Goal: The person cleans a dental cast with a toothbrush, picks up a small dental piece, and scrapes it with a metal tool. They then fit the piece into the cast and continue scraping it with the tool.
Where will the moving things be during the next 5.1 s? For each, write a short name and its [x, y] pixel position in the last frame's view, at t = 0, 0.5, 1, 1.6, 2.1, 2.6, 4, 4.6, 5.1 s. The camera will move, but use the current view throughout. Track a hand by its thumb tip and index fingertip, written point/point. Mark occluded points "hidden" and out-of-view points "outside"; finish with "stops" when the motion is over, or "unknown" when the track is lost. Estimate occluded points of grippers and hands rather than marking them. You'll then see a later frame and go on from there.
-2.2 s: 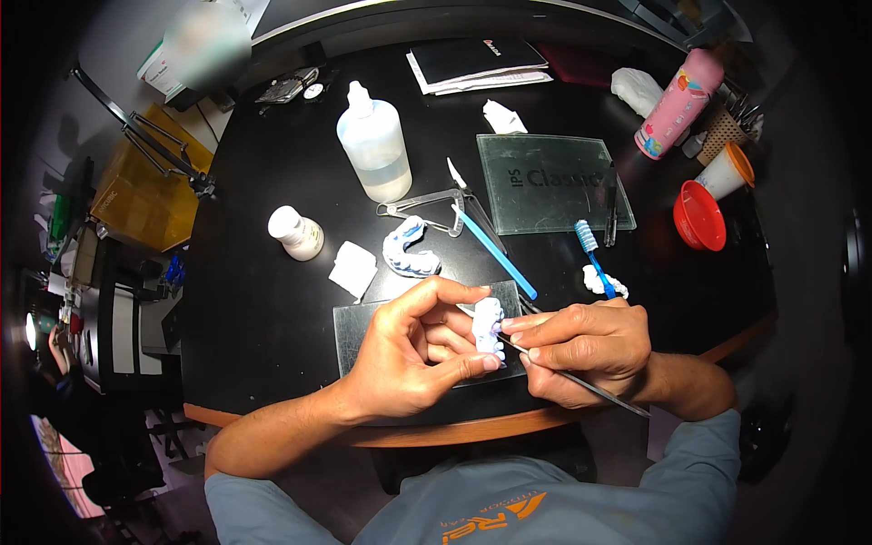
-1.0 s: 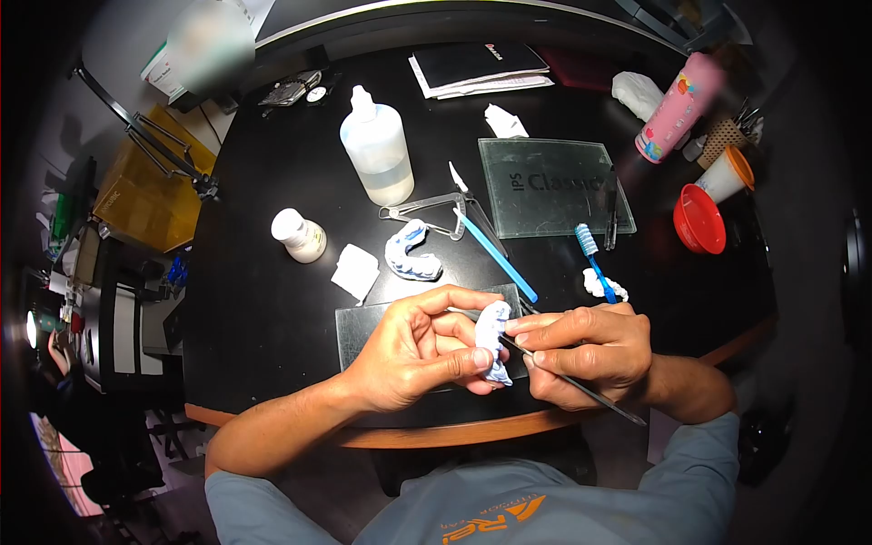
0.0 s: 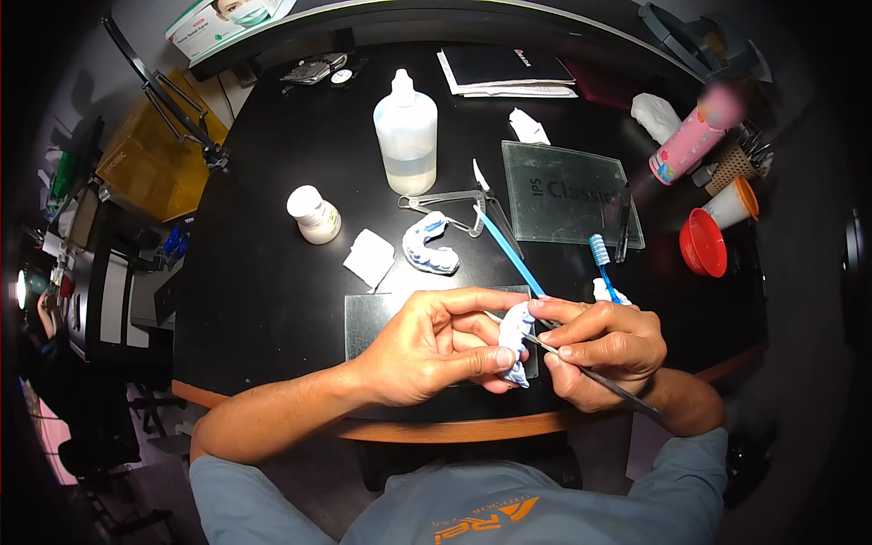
left hand: [506, 358]/[526, 299] [506, 363]/[529, 299] [506, 362]/[527, 299] [501, 367]/[520, 296] [505, 364]/[501, 299] [509, 361]/[496, 304] [510, 366]/[493, 304] [506, 369]/[495, 303] [511, 371]/[500, 307]

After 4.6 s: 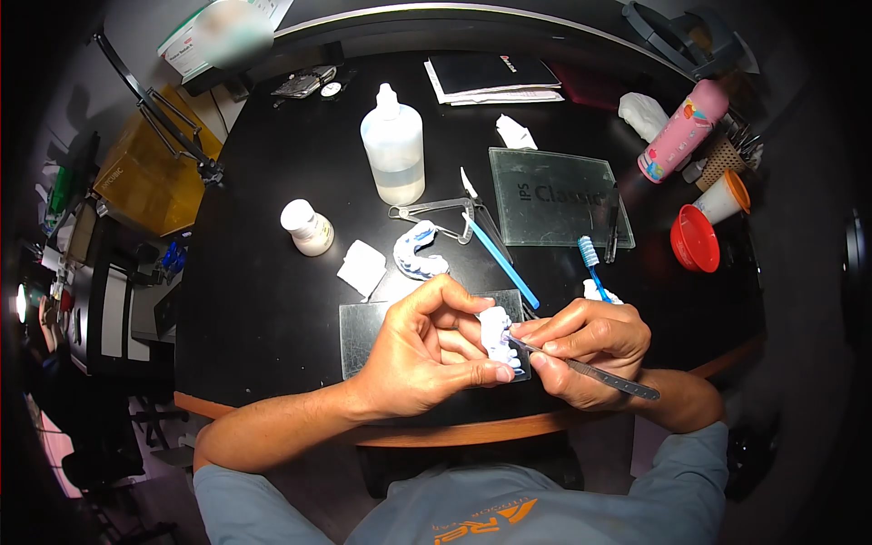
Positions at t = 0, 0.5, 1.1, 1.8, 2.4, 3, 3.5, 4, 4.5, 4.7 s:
left hand: [496, 372]/[484, 307] [500, 373]/[487, 312] [496, 374]/[491, 312] [500, 368]/[485, 312] [502, 369]/[482, 322] [504, 370]/[475, 327] [507, 367]/[475, 322] [501, 367]/[477, 318] [501, 369]/[482, 313] [500, 371]/[486, 313]

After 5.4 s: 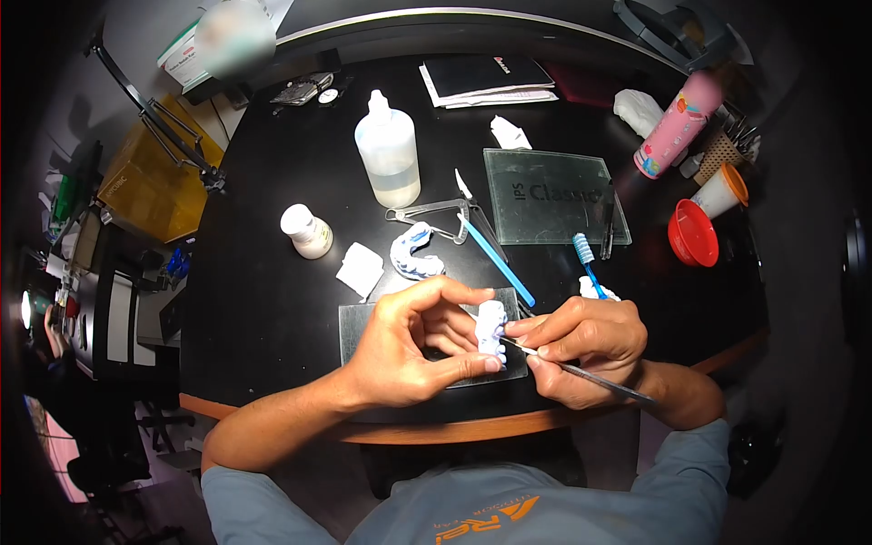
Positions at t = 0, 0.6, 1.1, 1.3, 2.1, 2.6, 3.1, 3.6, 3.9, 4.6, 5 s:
pale blue dental cast: [490, 332] [411, 256] [419, 253] [420, 251] [433, 266] [460, 293] [461, 302] [462, 313] [459, 301] [430, 270] [428, 264]
metal scalpel: [576, 371] [626, 257] [553, 318] [545, 321] [561, 325] stops
blue toothbrush: [591, 271] [591, 271] [591, 271] [591, 271] [621, 317] [565, 301] [527, 337] [533, 330] [562, 329] [616, 308] [618, 284]
left hand: [491, 364]/[488, 300] [416, 274]/[413, 221] [424, 269]/[420, 220] [423, 269]/[420, 219] [440, 296]/[432, 234] [463, 329]/[462, 264] [463, 329]/[468, 271] [456, 326]/[473, 269] [456, 321]/[465, 257] [432, 291]/[429, 228] [428, 281]/[424, 219]
right hand: [532, 352]/[543, 355] [566, 280]/[589, 306] [552, 311]/[568, 303] [554, 316]/[572, 309] [614, 312]/[620, 301] [571, 303]/[551, 288] [544, 321]/[524, 307] [538, 310]/[519, 295] [560, 303]/[546, 287] [583, 291]/[599, 283] [575, 309]/[572, 301]

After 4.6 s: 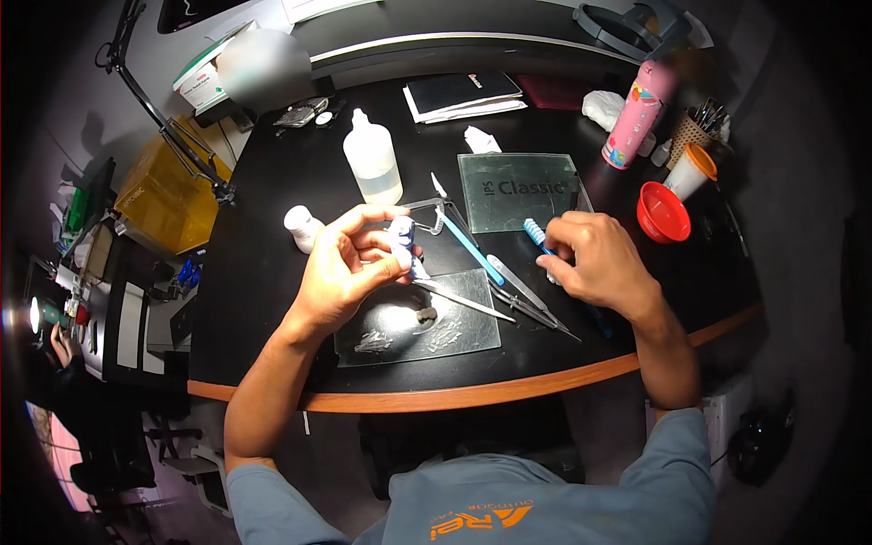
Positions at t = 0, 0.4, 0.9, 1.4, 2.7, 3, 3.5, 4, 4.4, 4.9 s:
pale blue dental cast: [402, 245] [401, 241] [405, 247] [432, 274] [455, 305] stops
metal scalpel: [516, 282] [516, 282] [514, 258] [556, 267] [540, 311] [543, 313] [547, 318] [553, 315] [551, 317] [548, 322]
left hand: [403, 260]/[401, 213] [400, 253]/[398, 207] [407, 260]/[408, 213] [425, 285]/[437, 238] [453, 321]/[461, 273] [457, 331]/[465, 275] [456, 337]/[467, 279] stops
right hand: [545, 263]/[560, 256] [541, 283]/[539, 277] [535, 272]/[536, 266] [558, 277]/[554, 271] [499, 320]/[495, 312] [503, 319]/[500, 314] [500, 325]/[496, 317] [504, 323]/[503, 320] [504, 327]/[503, 321] [499, 328]/[495, 321]

